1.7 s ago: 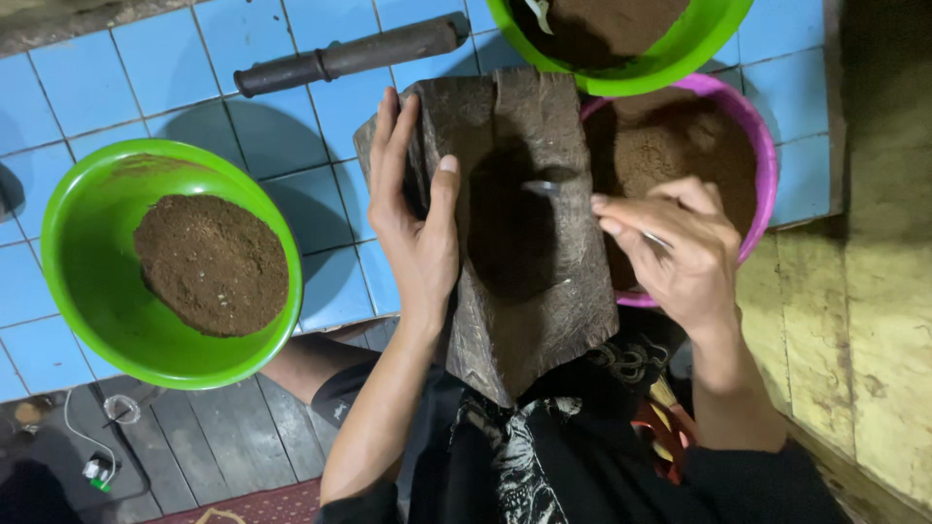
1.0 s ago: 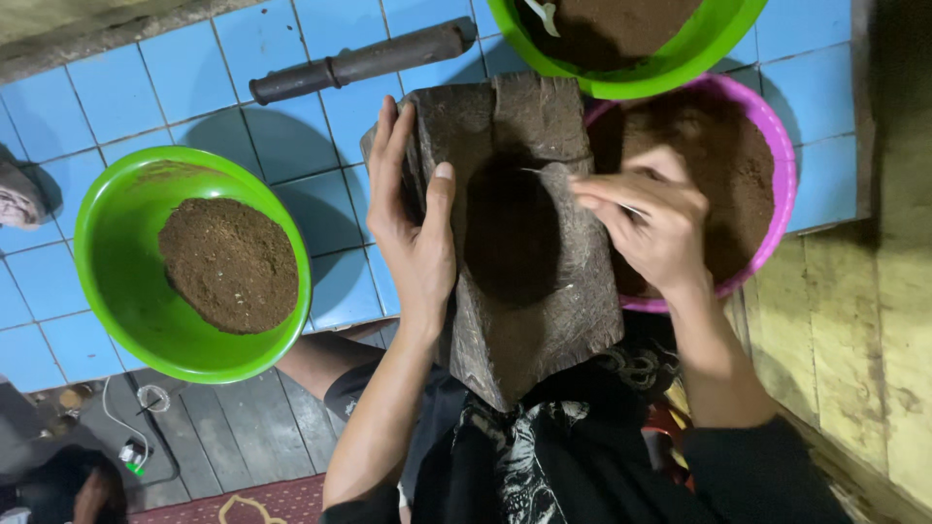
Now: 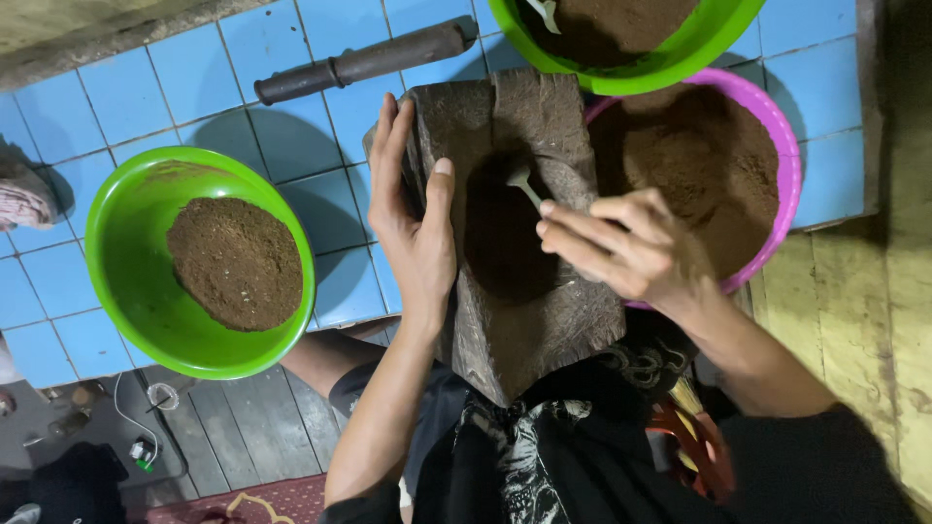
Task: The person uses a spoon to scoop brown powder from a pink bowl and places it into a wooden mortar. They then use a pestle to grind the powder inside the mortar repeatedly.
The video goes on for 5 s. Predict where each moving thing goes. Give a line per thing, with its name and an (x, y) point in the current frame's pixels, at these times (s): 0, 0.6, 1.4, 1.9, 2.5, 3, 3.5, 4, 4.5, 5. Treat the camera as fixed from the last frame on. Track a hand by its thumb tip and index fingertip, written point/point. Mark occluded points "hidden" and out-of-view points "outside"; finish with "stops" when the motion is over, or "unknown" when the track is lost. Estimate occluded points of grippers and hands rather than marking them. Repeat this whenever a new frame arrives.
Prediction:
metal spoon: (540, 205) (535, 223) (539, 222) (539, 226) (540, 222) (540, 222) (578, 193) (573, 199) (556, 187) (562, 187)
right hand: (557, 236)/(538, 227) (561, 275)/(543, 256) (555, 262)/(547, 250) (558, 271)/(544, 257) (553, 266)/(548, 246) (555, 259)/(548, 249) (586, 211)/(578, 206) (580, 210)/(572, 203) (562, 212)/(551, 194) (577, 204)/(563, 193)

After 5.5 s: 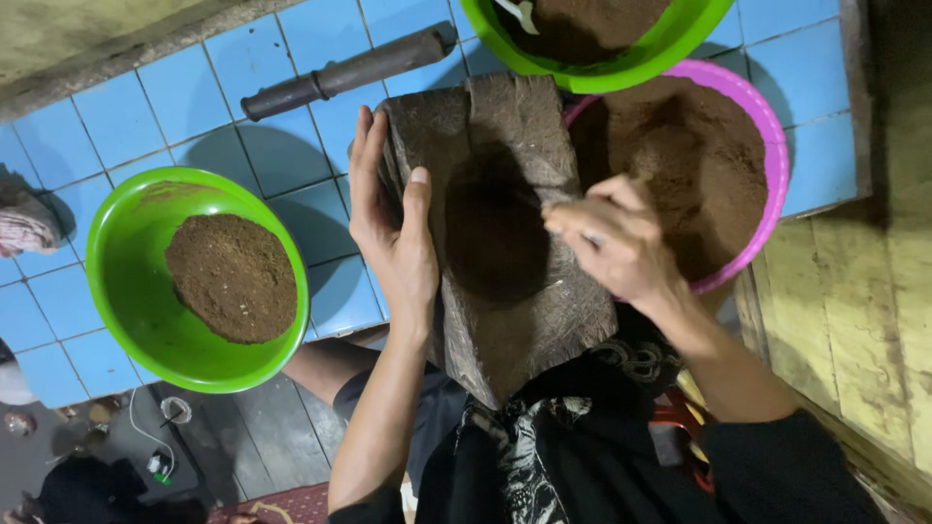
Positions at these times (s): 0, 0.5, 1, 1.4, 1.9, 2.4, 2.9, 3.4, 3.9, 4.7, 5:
metal spoon: (550, 213) (534, 205) (517, 198) (562, 188) (556, 224) (560, 217) (571, 231) (739, 209) (733, 172) (542, 248) (564, 242)
right hand: (564, 215)/(552, 216) (547, 215)/(526, 205) (520, 215)/(501, 201) (574, 201)/(565, 189) (545, 223)/(540, 215) (561, 212)/(554, 200) (588, 220)/(581, 210) (767, 206)/(771, 193) (742, 205)/(760, 194) (560, 257)/(550, 249) (594, 250)/(590, 241)

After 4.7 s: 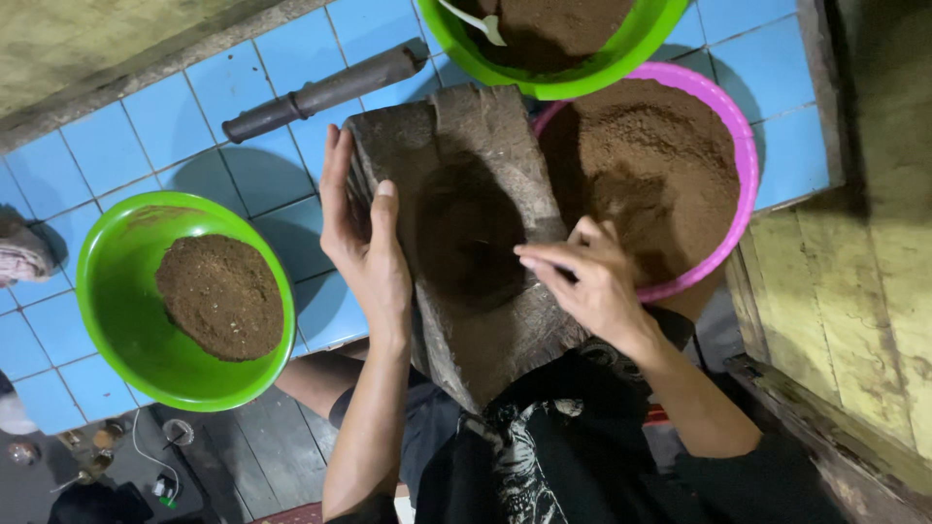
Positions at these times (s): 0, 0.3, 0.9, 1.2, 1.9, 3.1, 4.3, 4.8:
metal spoon: (518, 252) (539, 245) (527, 274) (508, 287) (526, 231) (545, 234) (521, 214) (527, 222)
right hand: (536, 260)/(526, 253) (569, 251)/(564, 243) (531, 277)/(525, 262) (500, 288)/(498, 273) (552, 239)/(544, 226) (559, 238)/(552, 232) (528, 220)/(524, 207) (522, 211)/(515, 213)

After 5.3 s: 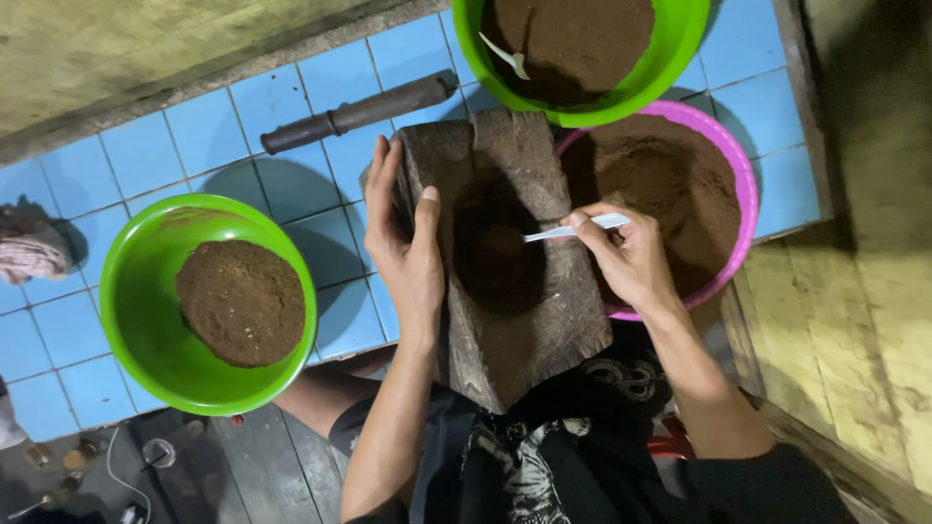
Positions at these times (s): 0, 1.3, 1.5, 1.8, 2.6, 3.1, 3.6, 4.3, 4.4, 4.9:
metal spoon: (556, 233) (723, 246) (726, 246) (630, 269) (563, 272) (540, 260) (547, 243) (530, 233) (525, 246) (523, 247)
right hand: (570, 221)/(564, 222) (750, 263)/(743, 259) (761, 258)/(750, 256) (661, 268)/(658, 273) (564, 265)/(557, 258) (534, 265)/(526, 255) (552, 252)/(546, 244) (521, 240)/(512, 230) (521, 252)/(506, 245) (541, 273)/(519, 262)

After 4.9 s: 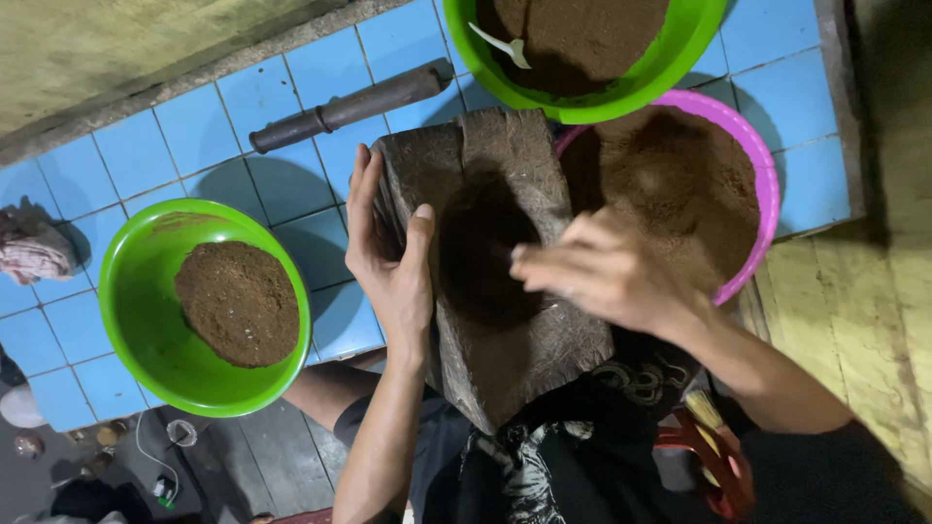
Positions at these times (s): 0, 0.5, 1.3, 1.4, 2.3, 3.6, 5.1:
metal spoon: (520, 256) (531, 254) (551, 262) (551, 260) (593, 252) (588, 274) (508, 304)
right hand: (540, 283)/(516, 273) (527, 261)/(513, 252) (547, 254)/(536, 255) (560, 246)/(549, 249) (630, 236)/(615, 240) (594, 278)/(590, 281) (498, 303)/(481, 301)

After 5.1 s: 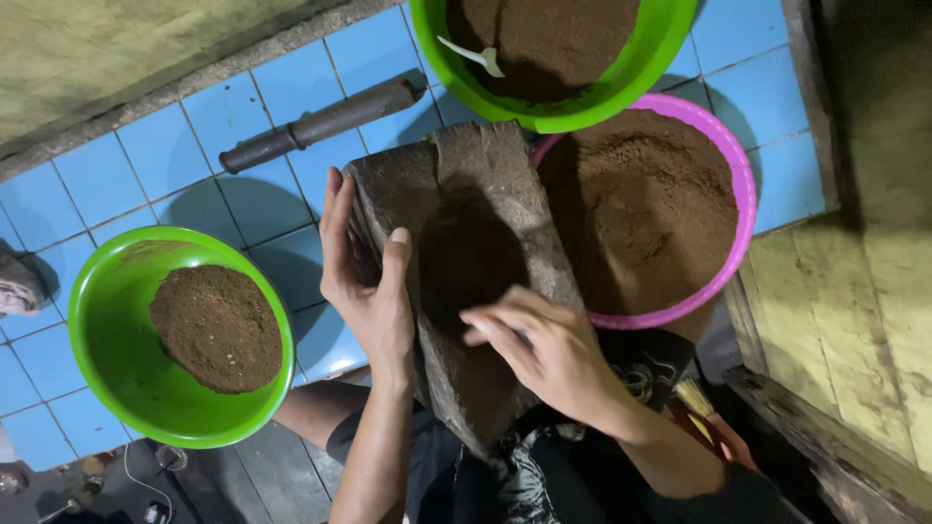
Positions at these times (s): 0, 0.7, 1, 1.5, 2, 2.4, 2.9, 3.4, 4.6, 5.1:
metal spoon: (488, 323) (547, 282) (533, 289) (542, 253) (529, 250) (517, 264) (536, 237) (500, 265) (568, 310) (515, 329)
right hand: (478, 323)/(461, 321) (539, 294)/(539, 295) (520, 297)/(518, 286) (562, 274)/(544, 258) (527, 252)/(517, 245) (524, 267)/(508, 262) (546, 251)/(533, 240) (494, 268)/(482, 265) (580, 317)/(572, 313) (508, 335)/(499, 343)

